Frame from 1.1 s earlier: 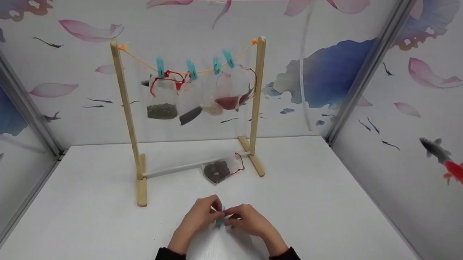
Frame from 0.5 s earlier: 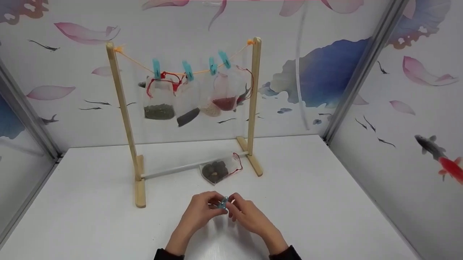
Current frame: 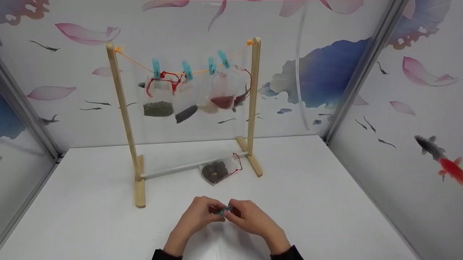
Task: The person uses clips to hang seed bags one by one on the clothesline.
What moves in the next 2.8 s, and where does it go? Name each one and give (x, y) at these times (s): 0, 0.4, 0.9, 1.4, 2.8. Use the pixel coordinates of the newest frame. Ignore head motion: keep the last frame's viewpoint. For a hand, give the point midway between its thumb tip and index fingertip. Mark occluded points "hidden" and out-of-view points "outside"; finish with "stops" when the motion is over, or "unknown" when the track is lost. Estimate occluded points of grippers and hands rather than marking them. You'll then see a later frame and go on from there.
turquoise clothespin: (225, 211) (224, 212) (223, 210) (220, 204) (251, 183)
mesh bag of large brown seeds: (218, 170) (218, 170) (218, 170) (218, 170) (208, 181)
left hand: (231, 214) (230, 215) (231, 211) (228, 204) (231, 179)
right hand: (230, 214) (231, 216) (234, 213) (232, 207) (259, 190)

